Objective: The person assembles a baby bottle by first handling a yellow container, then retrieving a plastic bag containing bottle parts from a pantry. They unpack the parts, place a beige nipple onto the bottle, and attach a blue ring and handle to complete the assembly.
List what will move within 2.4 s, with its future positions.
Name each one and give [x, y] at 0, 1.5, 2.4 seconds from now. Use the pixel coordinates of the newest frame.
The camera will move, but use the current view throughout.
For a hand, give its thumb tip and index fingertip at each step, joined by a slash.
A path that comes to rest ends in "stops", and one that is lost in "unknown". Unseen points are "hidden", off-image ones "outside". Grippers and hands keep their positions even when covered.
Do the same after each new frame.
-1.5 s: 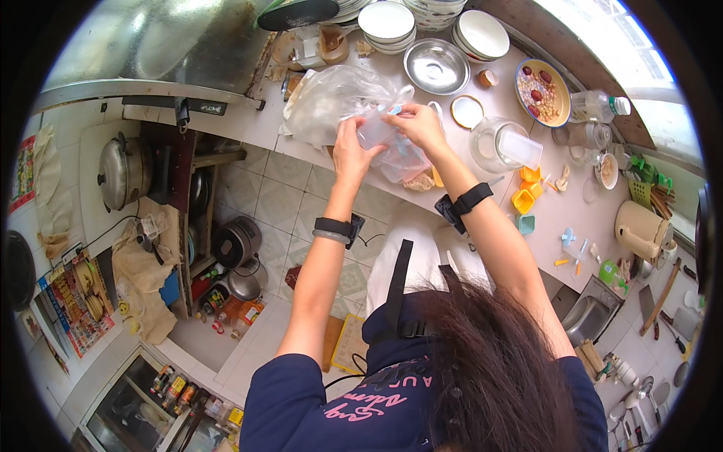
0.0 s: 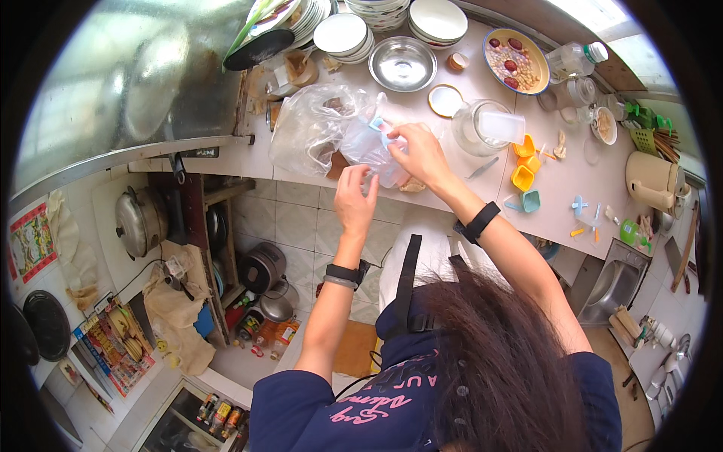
right hand: [394, 148]/[392, 136] [383, 152]/[386, 138] [379, 150]/[383, 138]

